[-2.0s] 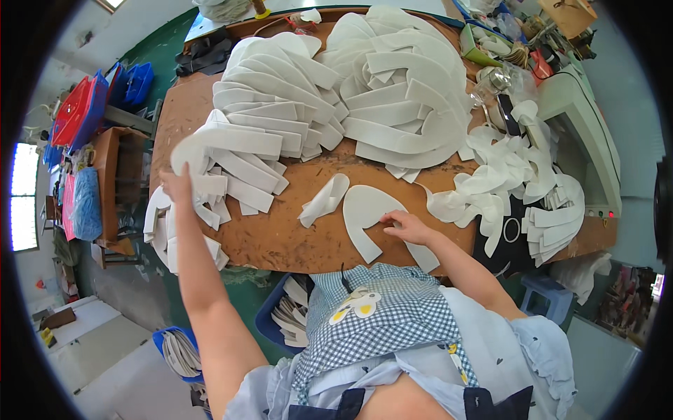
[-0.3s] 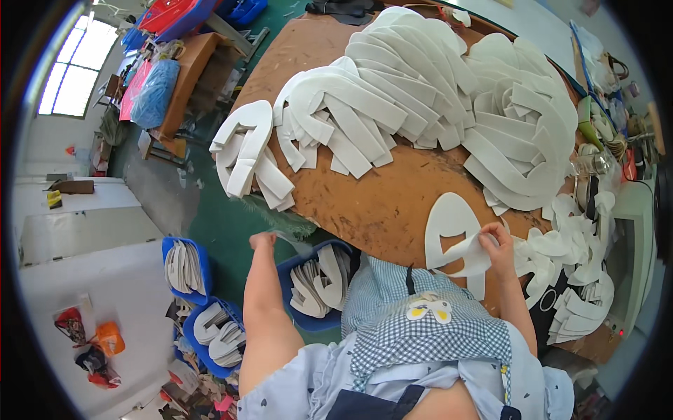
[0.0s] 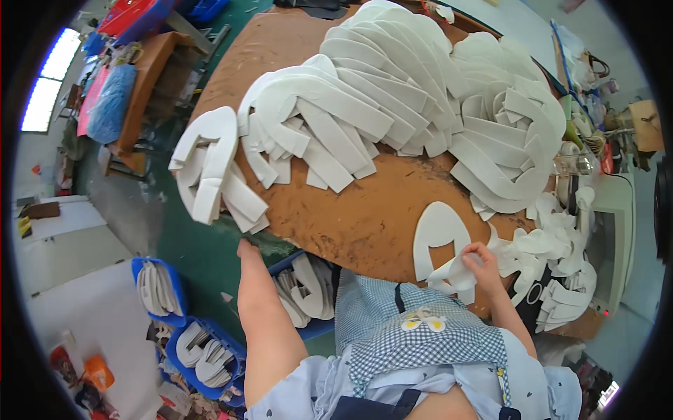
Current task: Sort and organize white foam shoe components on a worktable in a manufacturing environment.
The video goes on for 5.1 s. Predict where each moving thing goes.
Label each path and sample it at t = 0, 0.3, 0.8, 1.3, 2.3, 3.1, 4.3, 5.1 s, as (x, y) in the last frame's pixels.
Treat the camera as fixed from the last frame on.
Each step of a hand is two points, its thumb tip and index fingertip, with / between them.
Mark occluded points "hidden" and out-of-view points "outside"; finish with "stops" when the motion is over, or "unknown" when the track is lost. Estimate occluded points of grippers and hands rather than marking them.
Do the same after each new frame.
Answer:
thin white toe lining: (454, 273) (438, 270) (445, 252) (428, 218) (423, 220) (417, 221) (433, 223) (430, 224)
left hand: (241, 234)/(245, 232) (277, 221)/(278, 226) (312, 252)/(299, 253) (417, 223)/(411, 227) (412, 226)/(403, 229) (407, 246)/(403, 253) (434, 258)/(448, 225) (417, 264)/(415, 233)
right hand: (465, 259)/(465, 255) (448, 268)/(445, 256) (454, 241)/(450, 235) (445, 219)/(445, 218) (439, 216)/(443, 216) (436, 214)/(440, 213) (455, 241)/(459, 242) (433, 274)/(449, 247)

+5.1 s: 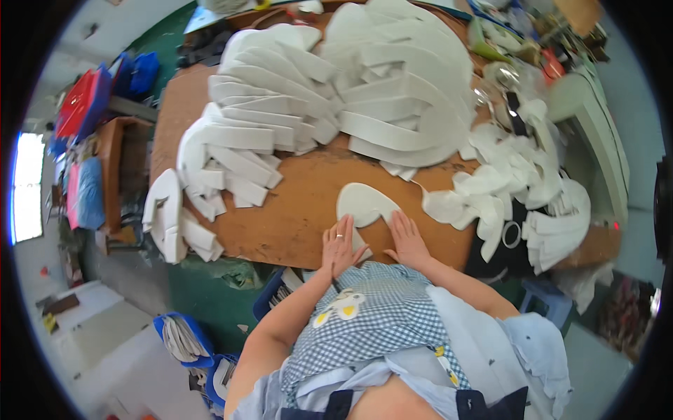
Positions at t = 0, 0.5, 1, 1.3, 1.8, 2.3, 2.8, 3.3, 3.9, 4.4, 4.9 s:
white U-shaped foam piece: (366, 202) (375, 198) (363, 215) (355, 216) (206, 139) (231, 131) stops
thin white toe lining: (364, 204) (376, 198) (364, 213) (355, 215) (187, 138) (210, 128) stops
white U-shaped foam piece: hidden hidden hidden hidden (350, 218) (382, 200) (357, 181) (363, 194) stops
thin white toe lining: (444, 207) (444, 207) (444, 207) (444, 207) (444, 207) (444, 207) (442, 206) (463, 200) (414, 186) (368, 200) (371, 211)
bunch of thin white linings: hidden hidden hidden hidden hidden (486, 214) (486, 214) (486, 214) (470, 196) (475, 205) (475, 205)
left hand: (365, 245)/(350, 217) (360, 220)/(352, 202) (352, 219)/(350, 192) (337, 227)/(342, 220) (173, 135)/(175, 121) (358, 228)/(368, 202) (351, 221)/(355, 190) (403, 201)/(399, 200) (389, 198)/(388, 192) (394, 226)/(393, 209) (354, 217)/(351, 216)
right hand: (388, 250)/(394, 219) (400, 211)/(401, 196) (386, 223)/(381, 219) (374, 231)/(370, 221) (377, 254)/(367, 244) (416, 220)/(419, 207) (460, 184)/(461, 190) (470, 186)/(466, 180) (495, 183)/(495, 179) (389, 203)/(381, 197) (377, 200)/(372, 201)

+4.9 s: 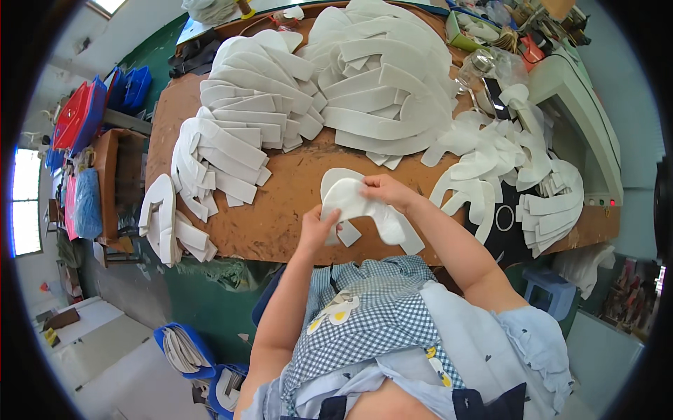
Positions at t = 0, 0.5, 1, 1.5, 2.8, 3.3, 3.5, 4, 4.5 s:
white U-shaped foam piece: (345, 178) (345, 178) (345, 178) (345, 178) (345, 178) (345, 178) (345, 178) (345, 178) (345, 197)
thin white toe lining: (353, 201) (338, 190) (337, 189) (333, 192) (344, 184) (349, 183) (347, 184) (347, 184) (341, 198)
left hand: (338, 209)/(336, 209) (331, 201)/(331, 206) (327, 197)/(325, 204) (335, 216)/(334, 221) (364, 221)/(355, 182) (365, 223)/(363, 187) (366, 215)/(363, 186) (354, 210)/(339, 184) (354, 237)/(332, 210)
right hand: (359, 189)/(354, 191) (345, 180)/(352, 175) (343, 177)/(350, 174) (342, 176)/(348, 173) (380, 198)/(385, 200) (382, 201)/(386, 204) (379, 203)/(384, 191) (387, 239)/(387, 210) (385, 214)/(390, 211)

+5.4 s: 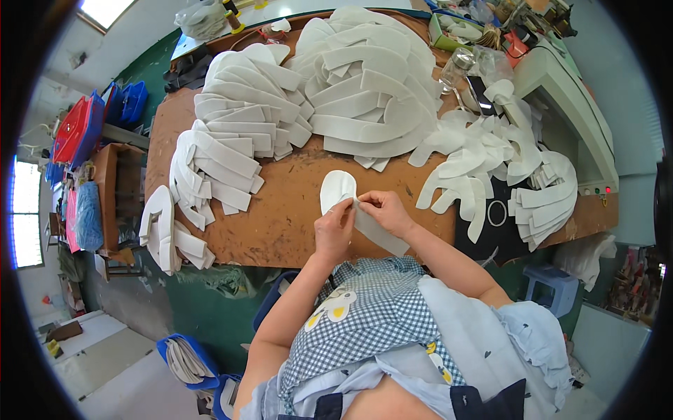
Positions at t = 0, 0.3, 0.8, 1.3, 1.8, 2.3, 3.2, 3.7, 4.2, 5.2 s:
white U-shaped foam piece: (342, 193) (341, 193) (346, 193) (358, 186) (319, 193) (195, 147) stops
thin white toe lining: (339, 191) (337, 191) (343, 188) (350, 186) (310, 194) (188, 149) stops
thin white toe lining: (336, 195) (336, 194) (340, 191) (257, 221) (230, 228) (179, 249) (357, 228) (380, 218) (415, 182) (345, 209)
thick stack of U-shaped foam pieces: (160, 212) (160, 212) (160, 212) (160, 212) (160, 212) (160, 212) (154, 219) (222, 218) stops
thin stack of U-shaped foam pieces: hidden hidden hidden hidden hidden hidden hidden hidden (322, 184) (347, 204)
left hand: (353, 211)/(351, 202) (351, 211)/(350, 206) (350, 203)/(348, 202) (211, 225)/(217, 219) (205, 245)/(212, 242) (187, 257)/(189, 256) (175, 235)/(157, 238) (261, 238)/(237, 247) (358, 206)/(355, 207) (334, 211)/(334, 219)
right hand: (361, 205)/(358, 202) (357, 206)/(357, 204) (358, 203)/(356, 201) (398, 200)/(397, 198) (345, 200)/(335, 190) (217, 170)/(218, 153) (363, 222)/(361, 219) (387, 209)/(383, 205) (430, 176)/(426, 173) (350, 198)/(356, 194)

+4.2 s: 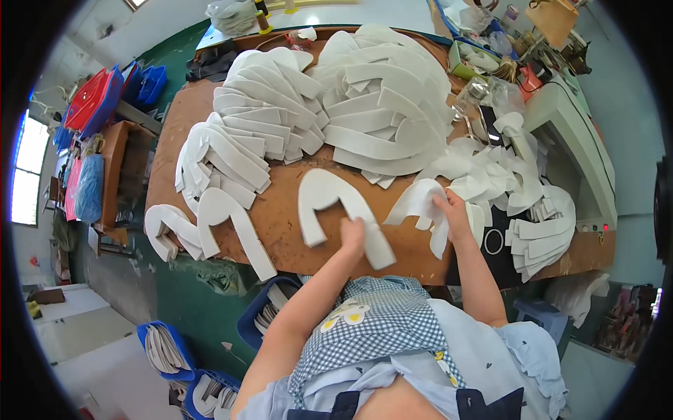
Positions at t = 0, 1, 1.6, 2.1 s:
thin white toe lining: (421, 203) (349, 220) stops
thin stack of U-shaped foam pieces: (330, 193) (352, 216) stops
left hand: (361, 219)/(358, 220) (338, 221)/(337, 228) (335, 218)/(332, 227) (342, 242)/(345, 248)
right hand: (436, 199)/(432, 196) (356, 210)/(361, 208) stops

